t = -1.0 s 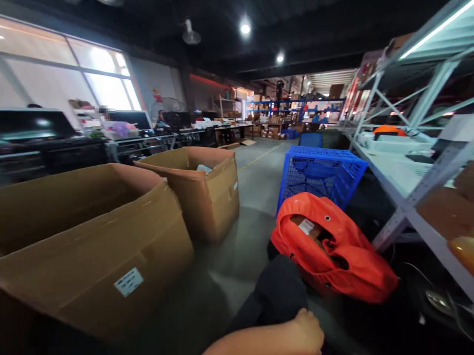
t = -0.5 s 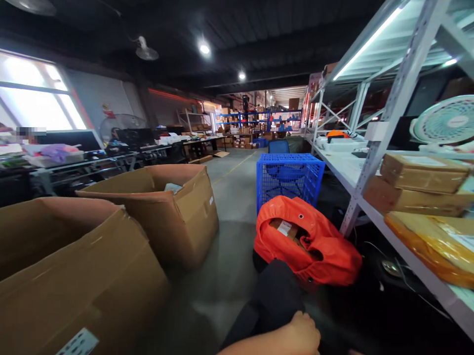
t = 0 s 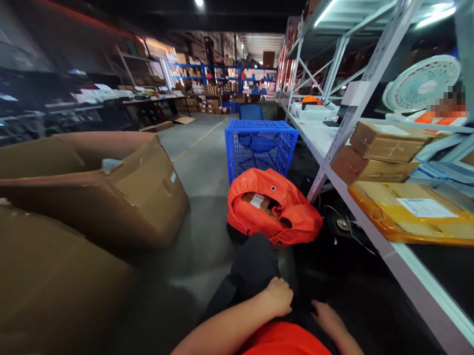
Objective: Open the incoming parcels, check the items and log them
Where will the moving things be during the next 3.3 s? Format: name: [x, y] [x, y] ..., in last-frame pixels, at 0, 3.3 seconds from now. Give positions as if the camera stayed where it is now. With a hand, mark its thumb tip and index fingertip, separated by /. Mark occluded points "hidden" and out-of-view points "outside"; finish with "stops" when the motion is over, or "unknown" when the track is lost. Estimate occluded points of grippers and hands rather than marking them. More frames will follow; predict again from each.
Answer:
left hand: [294, 307]/[293, 294] outside

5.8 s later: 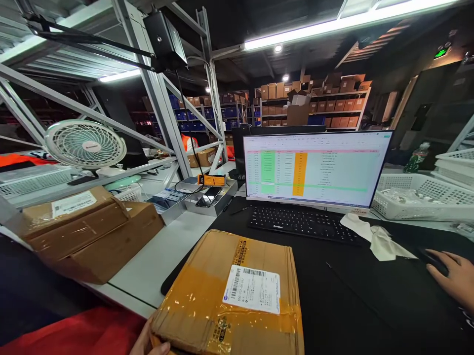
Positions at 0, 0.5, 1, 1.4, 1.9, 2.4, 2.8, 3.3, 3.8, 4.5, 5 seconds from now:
yellow-taped cardboard parcel: hidden [220, 288] [237, 292] [265, 300] [271, 301] [259, 310] [255, 316] [260, 295] [265, 266] [224, 289] [236, 296]
black utility knife: [352, 288] [352, 288] [352, 288] [349, 281] [361, 314] hidden outside outside [372, 312] outside outside
black computer mouse: hidden [433, 260] [446, 271] stops

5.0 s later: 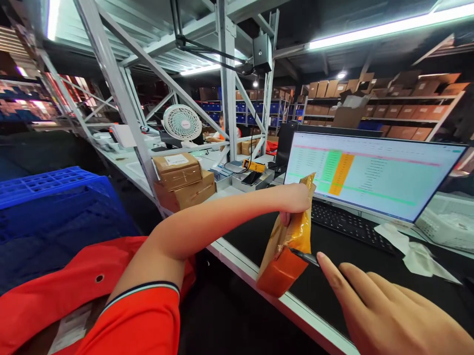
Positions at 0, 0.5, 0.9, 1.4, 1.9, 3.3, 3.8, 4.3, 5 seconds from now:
yellow-taped cardboard parcel: [281, 234] [291, 240] [288, 239] [292, 240] [294, 236] [270, 246] [255, 240] [242, 211] [240, 213]
black utility knife: [307, 258] [331, 268] [318, 262] [334, 264] [418, 273] [417, 279] stops
flat beige product box: hidden hidden hidden hidden hidden hidden [346, 223] [378, 287] [311, 234]
right hand: [363, 301]/[322, 261] [391, 313]/[345, 265] [368, 316]/[332, 272] [369, 296]/[347, 263] [418, 276]/[409, 273] unknown

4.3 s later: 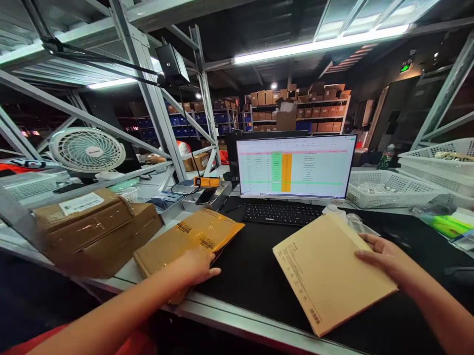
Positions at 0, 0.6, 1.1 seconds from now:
gray barcode scanner: [461, 276] [461, 276] [391, 261]
flat beige product box: [333, 271] [270, 243] [258, 238]
left hand: [221, 266]/[217, 259] [262, 259]/[255, 253] [253, 257]/[246, 254]

